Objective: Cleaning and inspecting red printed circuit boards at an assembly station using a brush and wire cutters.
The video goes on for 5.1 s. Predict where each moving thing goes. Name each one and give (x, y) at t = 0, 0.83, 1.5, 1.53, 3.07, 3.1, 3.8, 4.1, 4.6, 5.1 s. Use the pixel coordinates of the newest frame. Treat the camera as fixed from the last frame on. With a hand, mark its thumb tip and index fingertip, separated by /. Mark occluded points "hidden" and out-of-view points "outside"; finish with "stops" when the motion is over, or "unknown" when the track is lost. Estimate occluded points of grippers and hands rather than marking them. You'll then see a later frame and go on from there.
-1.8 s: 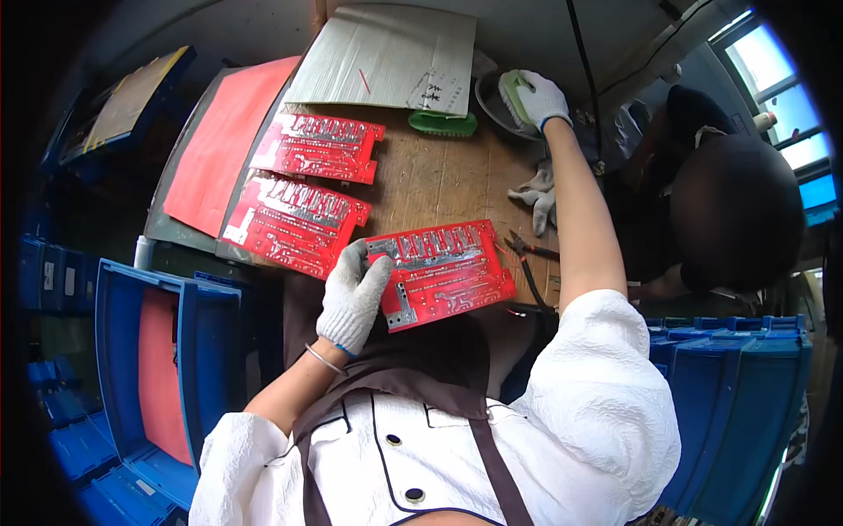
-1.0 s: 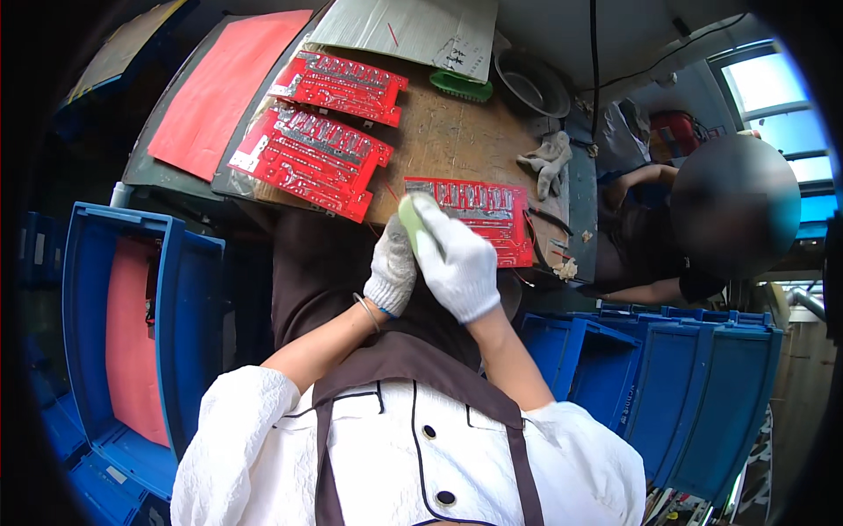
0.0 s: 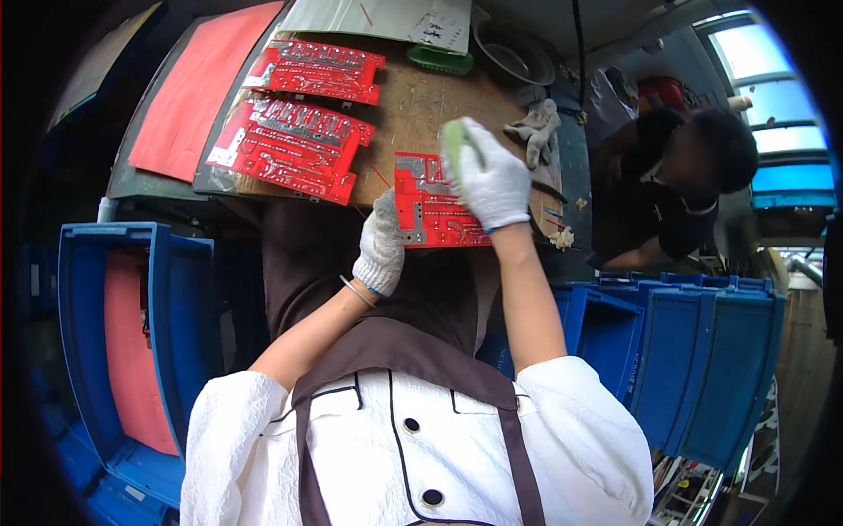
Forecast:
light green scrub brush with white bristles: (456, 151) (440, 212) (412, 209) (416, 204) (494, 209) (487, 215) (432, 190) (504, 216) (414, 240) (483, 261)
left hand: (374, 203)/(404, 192) (372, 193)/(398, 196) (371, 191)/(402, 192) (372, 192)/(403, 192) (394, 201)/(413, 198) (394, 202)/(413, 198) (380, 191)/(411, 194) (373, 185)/(403, 190) (362, 165)/(419, 180) (388, 171)/(406, 182)
right hand: (465, 153)/(468, 127) (457, 209)/(462, 179) (460, 203)/(461, 174) (465, 202)/(466, 174) (468, 205)/(471, 187) (468, 206)/(472, 187) (433, 197)/(434, 166) (504, 203)/(507, 180) (411, 270)/(393, 239) (476, 277)/(484, 242)

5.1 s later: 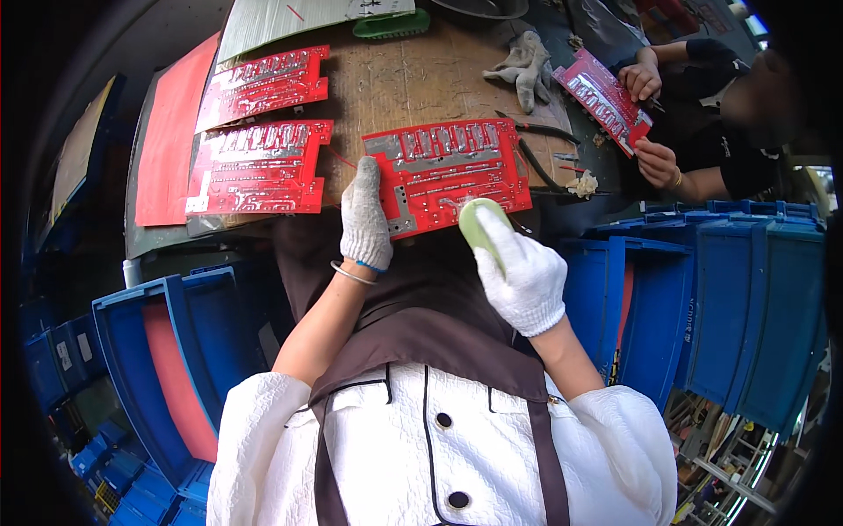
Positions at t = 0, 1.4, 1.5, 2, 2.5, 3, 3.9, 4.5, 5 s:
light green scrub brush with white bristles: (483, 231) (534, 186) (505, 188) (426, 190) (366, 165) (569, 200) (500, 147) (557, 156) (469, 150)
left hand: (360, 160)/(386, 163) (364, 175)/(385, 176) (363, 174)/(386, 176) (352, 170)/(378, 165) (318, 189)/(359, 165) (363, 173)/(383, 174) (359, 170)/(386, 185) (361, 174)/(384, 181) (334, 171)/(392, 163)
right hand: (481, 250)/(478, 211) (530, 183)/(537, 153) (498, 193)/(506, 160) (426, 202)/(430, 162) (355, 183)/(353, 150) (572, 190)/(587, 169) (506, 123)/(511, 109) (564, 140)/(579, 120) (468, 143)/(468, 112)

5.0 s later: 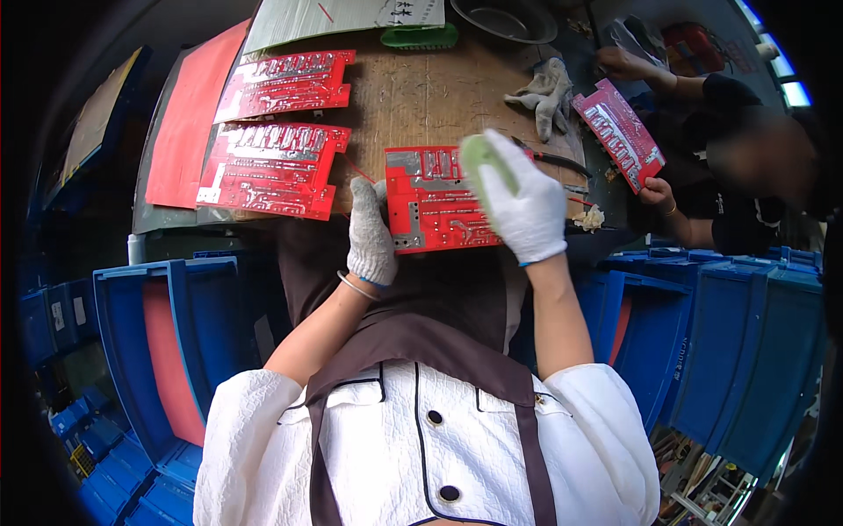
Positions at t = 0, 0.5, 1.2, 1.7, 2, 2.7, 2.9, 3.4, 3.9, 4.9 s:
light green scrub brush with white bristles: (483, 175) (531, 255) (468, 264) (561, 227) (458, 181) (387, 196) (365, 209) (405, 207) (518, 54) (509, 4)
red printed circuit board: (445, 199) (465, 188) (482, 187) (243, 197) (106, 379) (123, 315) (157, 321) stops
red printed circuit board: (273, 168) (273, 168) (273, 168) (273, 168) (273, 168) (273, 168) (273, 168) (273, 168) (279, 167) (416, 151)
left hand: (348, 179)/(406, 177) (354, 169)/(421, 175) (428, 185)/(439, 177) (137, 254)/(160, 213) (87, 401)/(87, 388) (130, 351)/(122, 329) (152, 362)/(151, 347) (127, 340)/(122, 330) (210, 168)/(224, 170) (348, 170)/(349, 152)
right hand: (483, 169)/(487, 137) (525, 247)/(539, 218) (469, 264)/(473, 229) (582, 224)/(605, 188) (471, 174)/(477, 127) (392, 192)/(391, 145) (371, 208)/(365, 159) (411, 193)/(421, 149) (525, 38)/(534, 17) outside

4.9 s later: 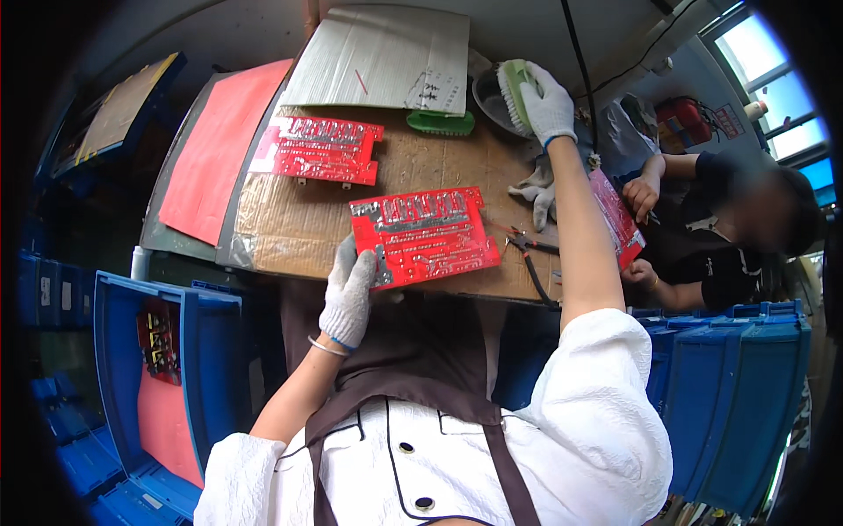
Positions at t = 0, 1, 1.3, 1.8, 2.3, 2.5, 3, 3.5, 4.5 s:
light green scrub brush with white bristles: (518, 96) (413, 224) (401, 232) (356, 254) (363, 217) (373, 241) (392, 216) (478, 266) (529, 127)
red printed circuit board: (424, 237) (413, 250) (413, 247) (413, 214) (406, 255) (404, 264) (419, 268) (420, 259) (412, 244)
left hand: (364, 248)/(364, 229) (325, 266)/(385, 240) (315, 264)/(383, 240) (399, 292)/(389, 256) (401, 287)/(396, 257) (393, 283)/(388, 249) (377, 273)/(381, 254) (365, 276)/(369, 257) (349, 263)/(353, 252)
right hand: (521, 84)/(523, 68) (410, 219)/(410, 195) (396, 232)/(397, 209) (380, 277)/(350, 256) (372, 239)/(363, 218) (373, 249)/(365, 212) (395, 220)/(390, 195) (482, 271)/(484, 248) (534, 112)/(542, 99)

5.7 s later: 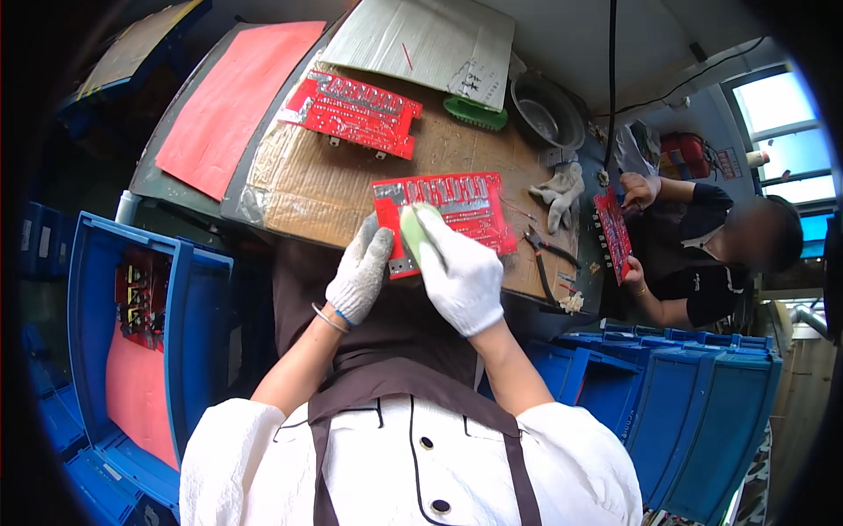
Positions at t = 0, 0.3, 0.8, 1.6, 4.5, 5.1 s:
light green scrub brush with white bristles: (416, 233) (420, 224) (485, 181) (432, 263) (438, 233) (555, 118)
red printed circuit board: (445, 218) (444, 215) (444, 221) (439, 225) (134, 392) (134, 392)
left hand: (383, 227)/(393, 210) (383, 226)/(391, 209) (386, 231)/(395, 210) (369, 230)/(386, 213) (108, 294)/(110, 306) (293, 108)/(295, 115)
right hand: (468, 222)/(470, 194) (421, 236)/(422, 201) (488, 174)/(490, 150) (450, 278)/(449, 251) (451, 228)/(457, 198) (563, 102)/(568, 94)

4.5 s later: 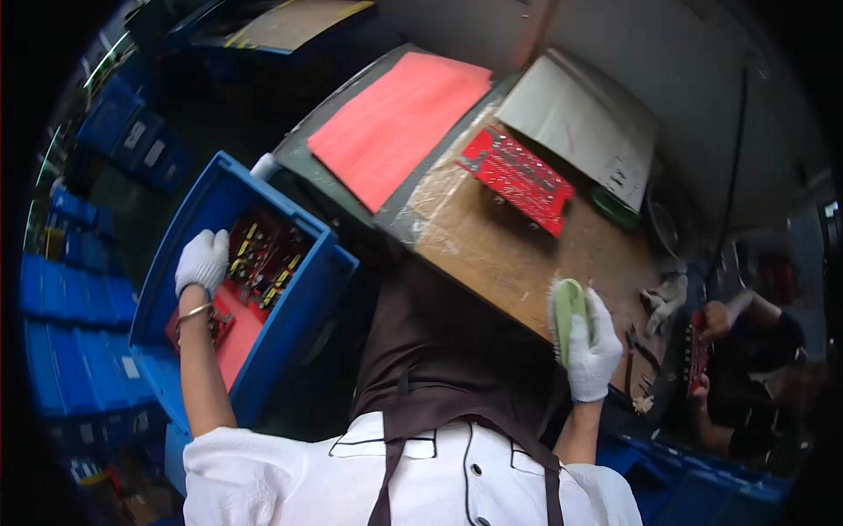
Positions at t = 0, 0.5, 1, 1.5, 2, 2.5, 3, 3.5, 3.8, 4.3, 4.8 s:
light green scrub brush with white bristles: (566, 320) (683, 241) (667, 229) (527, 284) (534, 275) (578, 237) (555, 261) (537, 286) (515, 320) (611, 327) (501, 317)
red printed circuit board: (516, 179) (522, 185) (543, 276) (550, 274) (545, 277) (541, 280) (536, 274) (547, 276) (547, 278) (540, 282) (551, 284)
left hand: (229, 231)/(223, 241) (474, 155)/(472, 162) (492, 272)/(494, 277) (487, 284)/(493, 276) (479, 277)/(507, 279) (499, 282)/(507, 289) (498, 276)/(504, 280) (465, 267)/(496, 268) (464, 264)/(494, 272) (487, 272)/(493, 286) (452, 264)/(512, 273)
right hand: (579, 319)/(592, 295) (694, 228)/(699, 220) (671, 214)/(669, 209) (588, 280)/(590, 257) (536, 277)/(538, 254) (583, 233)/(585, 217) (562, 266)/(564, 245) (534, 301)/(540, 277) (509, 344)/(510, 320) (617, 325)/(626, 306) (495, 345)/(488, 319)

